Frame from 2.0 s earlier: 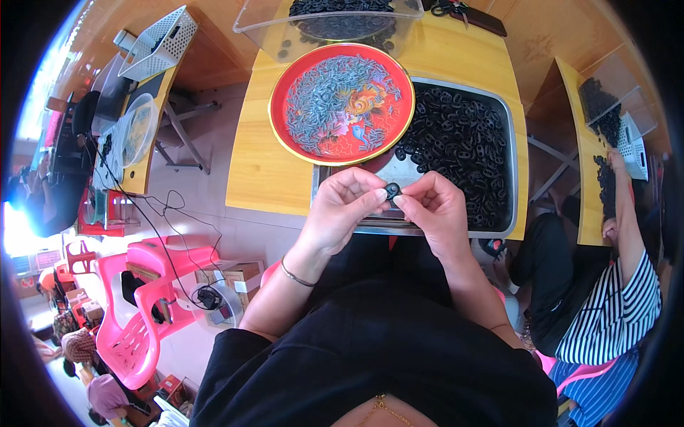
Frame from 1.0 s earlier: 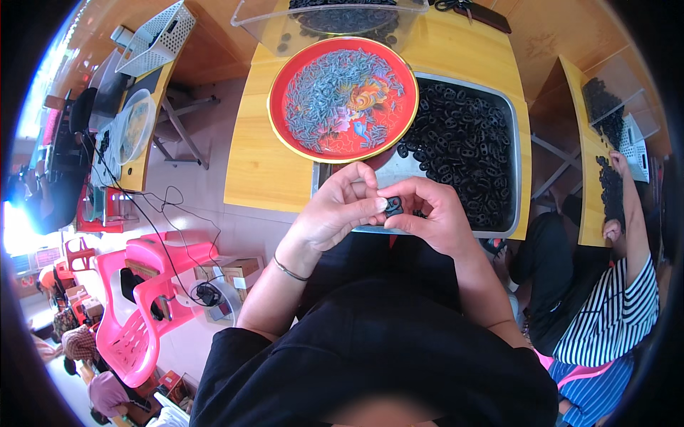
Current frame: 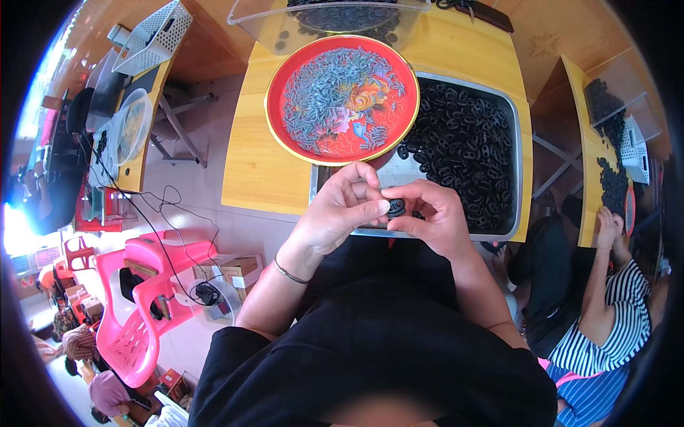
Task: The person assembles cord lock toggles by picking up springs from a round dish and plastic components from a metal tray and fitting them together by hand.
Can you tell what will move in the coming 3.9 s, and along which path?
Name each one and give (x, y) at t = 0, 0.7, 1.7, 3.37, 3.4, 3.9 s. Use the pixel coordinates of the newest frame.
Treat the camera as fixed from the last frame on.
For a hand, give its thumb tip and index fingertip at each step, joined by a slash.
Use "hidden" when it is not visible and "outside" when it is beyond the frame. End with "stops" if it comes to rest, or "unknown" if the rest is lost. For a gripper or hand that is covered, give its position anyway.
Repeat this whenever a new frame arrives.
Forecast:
left hand: (386, 199)/(376, 181) (376, 39)/(373, 34) (347, 108)/(345, 105) (378, 189)/(381, 185) (379, 189)/(382, 185) (383, 188)/(387, 190)
right hand: (392, 222)/(391, 190) (422, 189)/(425, 153) (439, 187)/(434, 177) (419, 193)/(415, 178) (419, 194)/(415, 177) (411, 198)/(410, 184)

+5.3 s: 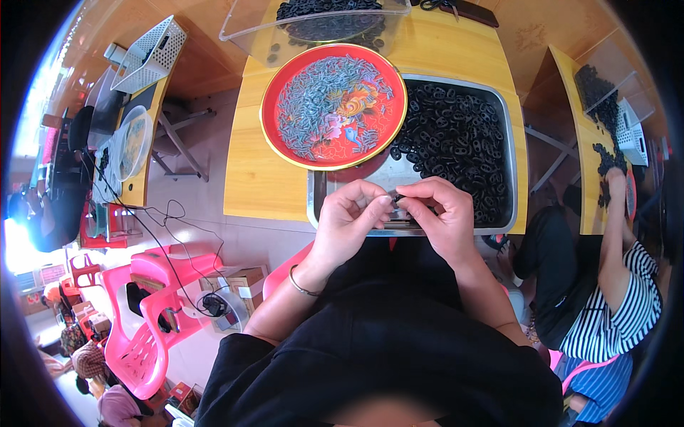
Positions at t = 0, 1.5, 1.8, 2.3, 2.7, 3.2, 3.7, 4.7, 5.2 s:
small black plastic toggle insert: (398, 197) (401, 197) (404, 196) (446, 175) (441, 178) (439, 177) (416, 191) (406, 199) (403, 201)
left hand: (387, 197)/(388, 196) (393, 201)/(392, 197) (394, 200)/(394, 187) (426, 202)/(429, 188) (425, 201)/(428, 188) (414, 194)/(417, 188) (400, 197)/(402, 181) (387, 200)/(393, 181) (387, 204)/(393, 185)
right hand: (408, 199)/(406, 186) (413, 204)/(413, 200) (418, 197)/(419, 192) (457, 180)/(456, 170) (452, 179)/(452, 171) (449, 180)/(449, 171) (423, 192)/(421, 181) (411, 202)/(412, 189) (408, 205)/(410, 195)

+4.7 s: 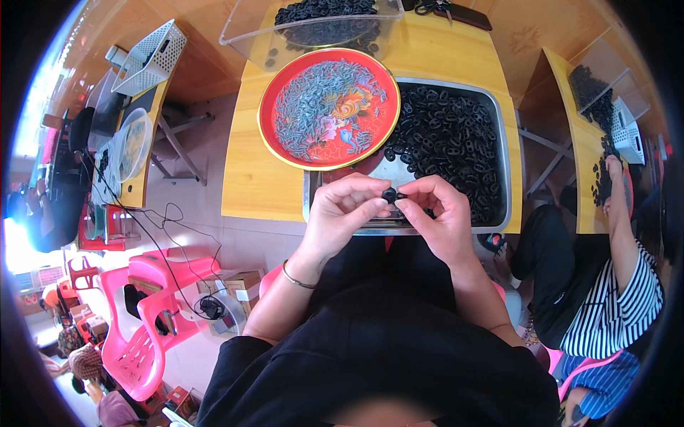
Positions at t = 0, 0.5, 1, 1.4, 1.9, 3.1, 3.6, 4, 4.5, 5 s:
black oval toggle housing: (389, 195) (389, 198) (390, 202) (392, 218) (395, 213) hidden hidden hidden hidden hidden
left hand: (381, 198)/(387, 180) (382, 202)/(387, 184) (384, 203)/(391, 186) (384, 210)/(372, 188) (388, 205)/(370, 185) (352, 106)/(357, 101) (351, 111)/(351, 104) (345, 111)/(345, 105) (353, 101)/(354, 95) (353, 103)/(354, 96)
right hand: (405, 200)/(406, 187) (402, 203)/(404, 193) (396, 209)/(400, 189) (388, 238)/(389, 205) (390, 223)/(390, 202) (427, 189)/(421, 177) (414, 180)/(409, 169) (386, 119)/(383, 109) (380, 102)/(377, 95) (433, 152)/(431, 144)

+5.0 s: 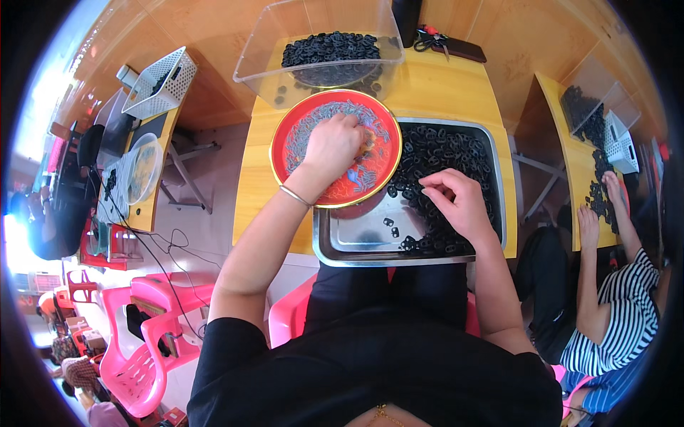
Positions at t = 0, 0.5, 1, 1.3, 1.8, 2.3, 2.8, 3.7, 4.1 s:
small black plastic toggle insert: (394, 232) (395, 230) (396, 225) (392, 229) (396, 230) (397, 229) (398, 230) (397, 229) (410, 228)
left hand: (357, 142)/(358, 136) (383, 223)/(381, 216) (383, 229)/(384, 220) (386, 230)/(384, 216) (388, 230)/(381, 213) unknown
right hand: (431, 188)/(430, 180) (408, 231)/(407, 222) (403, 229)/(399, 218) (403, 229)/(399, 220) (406, 231)/(400, 220) (409, 229)/(402, 218) (409, 229)/(402, 217) (409, 228)/(402, 215) (423, 225)/(414, 215)

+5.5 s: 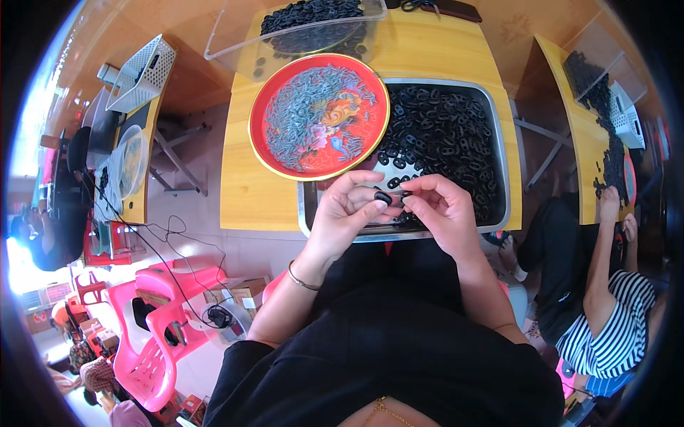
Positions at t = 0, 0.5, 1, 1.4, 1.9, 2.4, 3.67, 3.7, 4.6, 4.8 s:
small black plastic toggle insert: (406, 195) (397, 199) (392, 199) hidden hidden hidden hidden hidden hidden hidden
black oval toggle housing: (383, 199) (382, 199) (383, 199) (383, 202) (383, 213) (385, 218) (403, 153) (398, 128) hidden hidden
left hand: (382, 199)/(389, 180) (380, 202)/(383, 185) (377, 203)/(374, 192) (374, 206)/(372, 198) (373, 207)/(371, 198) (378, 214)/(365, 195) (392, 145)/(383, 129) (388, 122)/(380, 110) (349, 116)/(349, 115) (345, 114)/(345, 110)
right hand: (413, 198)/(408, 185) (405, 200)/(401, 188) (399, 202)/(397, 193) (397, 205)/(395, 195) (388, 224)/(381, 193) (385, 231)/(383, 206) (409, 197)/(410, 169) (412, 192)/(414, 162) (411, 190)/(409, 183) (420, 182)/(417, 173)

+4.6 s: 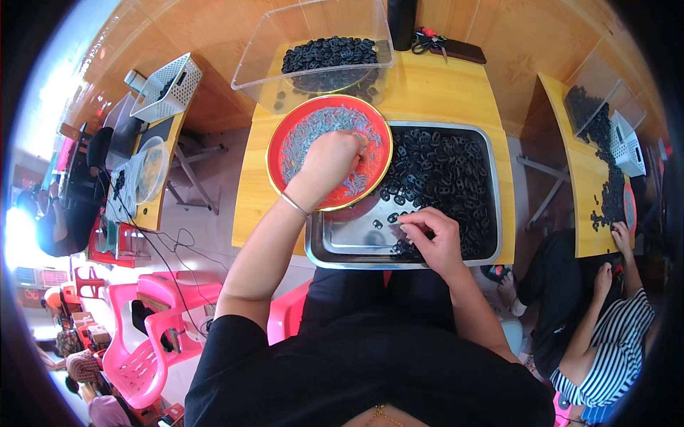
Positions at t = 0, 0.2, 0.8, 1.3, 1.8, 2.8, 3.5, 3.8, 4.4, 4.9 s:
left hand: (357, 154)/(357, 152) (354, 152)/(354, 148) (353, 154)/(354, 151) (377, 217)/(376, 209) (371, 220)/(369, 214) (379, 225)/(377, 209) (379, 227)/(378, 223) (384, 231)/(384, 220) (379, 235)/(379, 228) (377, 232)/(378, 212)
right hand: (409, 224)/(407, 217) (417, 217)/(415, 209) (420, 214)/(416, 206) (385, 226)/(386, 218) (390, 222)/(389, 213) (395, 226)/(395, 215) (394, 226)/(393, 218) (401, 227)/(400, 220) (394, 244)/(394, 239) (392, 241)/(396, 231)

